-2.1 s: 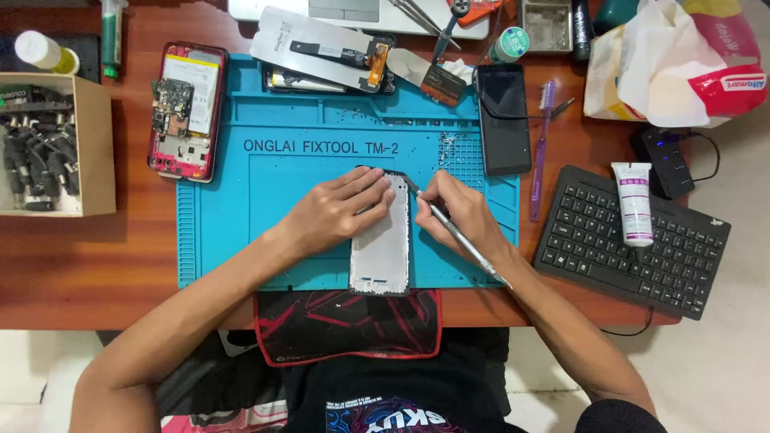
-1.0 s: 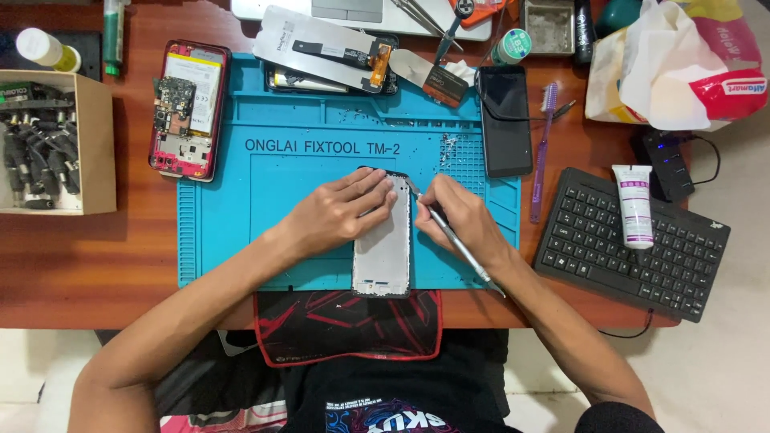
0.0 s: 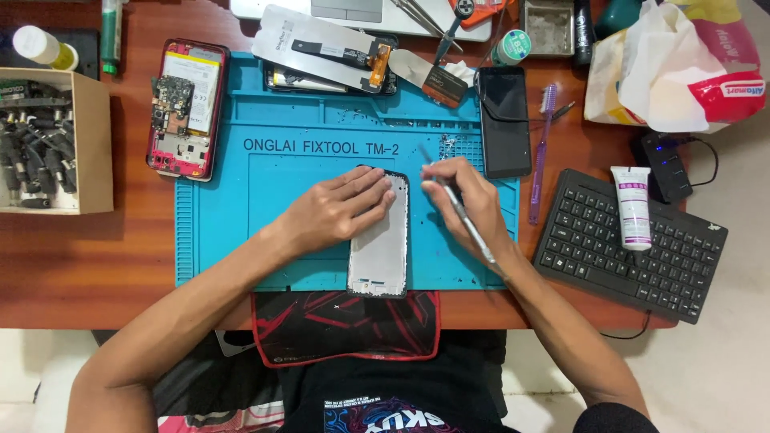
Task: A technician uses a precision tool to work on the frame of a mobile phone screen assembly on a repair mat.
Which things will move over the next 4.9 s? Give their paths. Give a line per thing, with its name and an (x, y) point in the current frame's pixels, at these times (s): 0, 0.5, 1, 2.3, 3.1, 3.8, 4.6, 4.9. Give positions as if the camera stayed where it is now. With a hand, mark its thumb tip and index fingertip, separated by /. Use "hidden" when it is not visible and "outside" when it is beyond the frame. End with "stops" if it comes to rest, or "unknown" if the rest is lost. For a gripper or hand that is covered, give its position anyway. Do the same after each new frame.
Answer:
black phone frame with silver backplate: (379, 236) (387, 247) (388, 254) (385, 260) (380, 228) (391, 236) (396, 236) (381, 227)
silver precision knife: (464, 216) (449, 228) (462, 228) (483, 214) (474, 225) (454, 237) (451, 241) (461, 217)
left hand: (385, 200)/(385, 200) (396, 215)/(396, 213) (398, 219)/(401, 216) (397, 224)/(404, 223) (385, 193)/(387, 191) (392, 205)/(395, 200) (392, 201)/(394, 198) (383, 193)/(385, 194)
right hand: (427, 181)/(426, 179) (416, 186)/(434, 205) (425, 184)/(447, 204) (434, 179)/(457, 188) (429, 194)/(425, 186) (417, 201)/(421, 202) (415, 201)/(419, 206) (421, 190)/(421, 191)

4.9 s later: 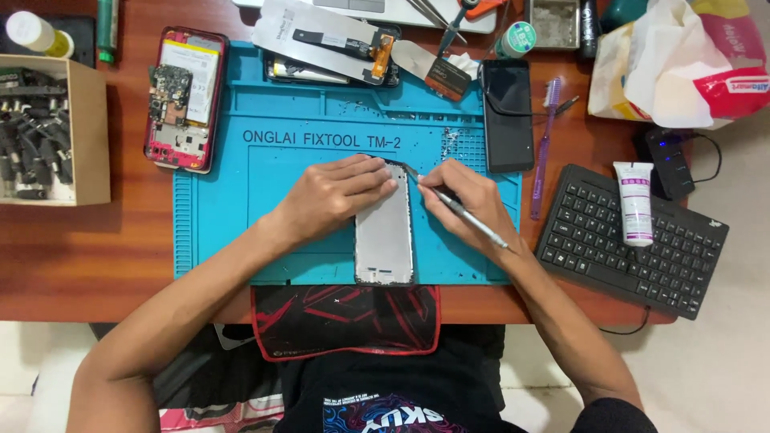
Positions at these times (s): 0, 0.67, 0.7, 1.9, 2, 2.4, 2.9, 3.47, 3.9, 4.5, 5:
black phone frame with silver backplate: (383, 223) (392, 228) (392, 228) (383, 223) (376, 221) (386, 225) (397, 231) stops
silver precision knife: (463, 213) (459, 230) (459, 232) (461, 216) (463, 208) (468, 225) (453, 240) (452, 235) (451, 239) (452, 237) (462, 226)
left hand: (385, 188)/(387, 188) (390, 195)/(396, 192) (390, 195)/(396, 193) (383, 193)/(390, 191) (379, 188)/(389, 187) (387, 193)/(390, 192) (393, 198)/(398, 194) (393, 198)/(400, 193) (397, 201)/(401, 194) (394, 202)/(400, 194) (392, 198)/(398, 192)
right hand: (423, 185)/(424, 187) (422, 194)/(427, 194) (422, 195)/(427, 195) (419, 187)/(425, 185) (420, 184)/(421, 181) (425, 188)/(426, 183) (416, 199)/(421, 200) (418, 193)/(419, 195) (418, 195)/(421, 199) (419, 193)/(421, 197) (427, 184)/(429, 186)

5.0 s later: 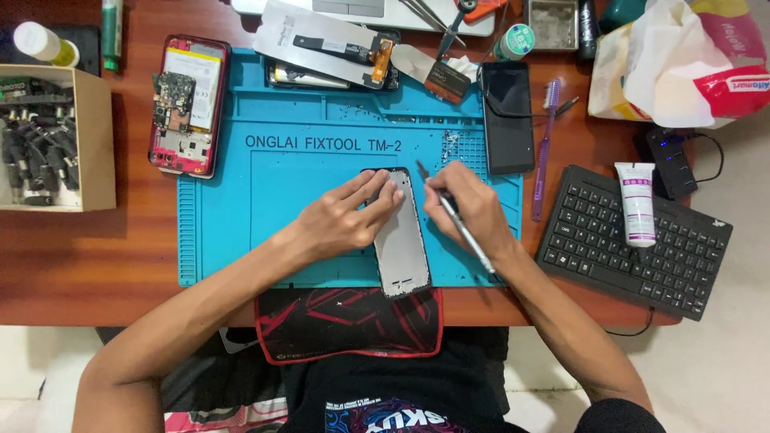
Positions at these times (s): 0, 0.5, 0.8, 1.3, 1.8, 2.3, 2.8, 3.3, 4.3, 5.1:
black phone frame with silver backplate: (397, 233) (399, 234) (403, 235) (405, 234) (404, 235) (404, 235) (392, 255) (381, 239) (360, 183) (362, 182)
silver precision knife: (463, 229) (455, 243) (458, 240) (454, 242) (464, 258) (463, 235) (475, 211) (490, 209) (459, 229) (458, 236)
left hand: (393, 201)/(399, 196) (394, 206)/(399, 198) (394, 209)/(400, 199) (395, 210)/(400, 198) (394, 209)/(400, 197) (393, 204)/(399, 197) (405, 220)/(408, 218) (384, 194)/(402, 193) (386, 204)/(388, 163) (388, 202)/(388, 164)
right hand: (427, 187)/(429, 189) (419, 202)/(423, 202) (420, 199)/(424, 200) (417, 197)/(421, 200) (423, 219)/(431, 222) (421, 197)/(422, 200) (415, 195)/(439, 190) (428, 182)/(459, 182) (423, 197)/(427, 190) (425, 195)/(429, 196)

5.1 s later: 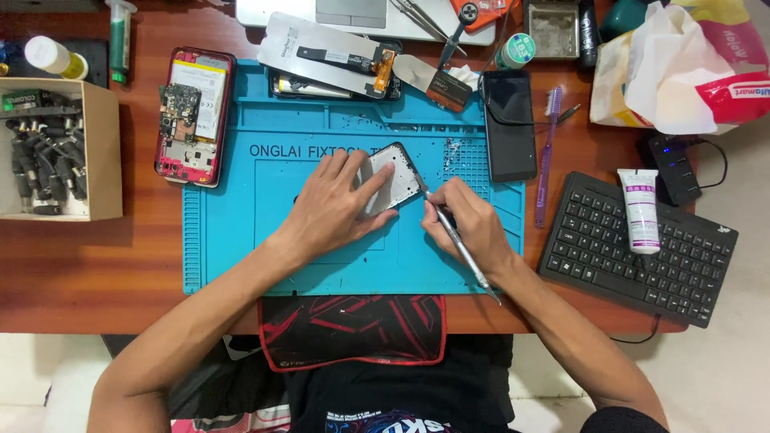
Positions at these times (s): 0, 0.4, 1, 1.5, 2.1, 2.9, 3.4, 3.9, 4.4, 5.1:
black phone frame with silver backplate: (365, 190) (365, 191) (365, 191) (366, 191) (365, 192) (371, 192) (372, 200) (372, 205) stops
silver precision knife: (460, 244) (458, 244) (460, 245) (456, 241) (456, 245) (456, 213) (461, 224) (460, 223) (475, 224) (485, 218)
left hand: (390, 210)/(390, 172) (391, 211)/(391, 172) (390, 210)/(391, 174) (390, 211)/(393, 175) (391, 211)/(392, 177) (398, 213)/(398, 175) (400, 220)/(400, 182) (403, 224)/(403, 186) stops
right hand: (427, 203)/(430, 204) (425, 205)/(430, 205) (425, 204)/(430, 205) (424, 200)/(427, 204) (424, 205)/(430, 205) (420, 190)/(438, 189) (428, 182)/(447, 201) (434, 181)/(450, 207) (440, 177)/(463, 199) (465, 163)/(477, 187)

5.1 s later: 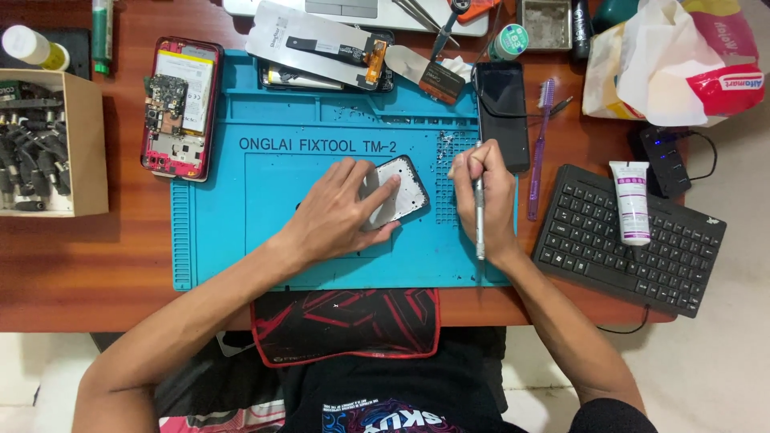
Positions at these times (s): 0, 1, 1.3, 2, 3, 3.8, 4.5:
black phone frame with silver backplate: (367, 203) (356, 187) stops
silver precision knife: (479, 210) (444, 231) (445, 231) (437, 244) (446, 228) stops
left hand: (394, 220)/(396, 184) (385, 200)/(383, 163) (386, 200)/(383, 162) (383, 188)/(382, 183) (367, 169)/(364, 147) (384, 206)/(386, 160) (384, 205)/(387, 164)
right hand: (458, 156)/(470, 180) (416, 195)/(418, 193) (418, 196)/(418, 194) (408, 221)/(410, 221) (419, 194)/(420, 193) (418, 194)/(422, 195) (414, 189)/(419, 189)

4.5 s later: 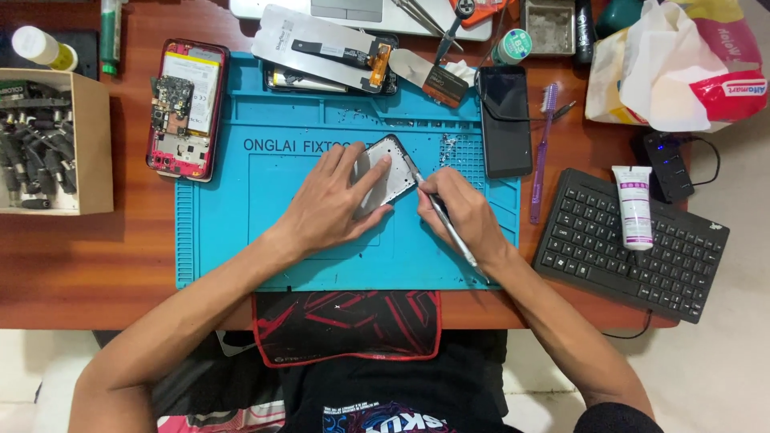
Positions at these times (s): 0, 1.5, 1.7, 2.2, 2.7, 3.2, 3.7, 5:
silver precision knife: (448, 225) (446, 227) (445, 227) (446, 223) (443, 219) (459, 213) (457, 229) (445, 225)
right hand: (417, 192)/(423, 191) (418, 190)/(422, 192) (418, 192)/(422, 194) (415, 188)/(420, 189) (411, 183)/(417, 186) (428, 179)/(432, 172) (424, 189)/(428, 186) (415, 181)/(420, 184)

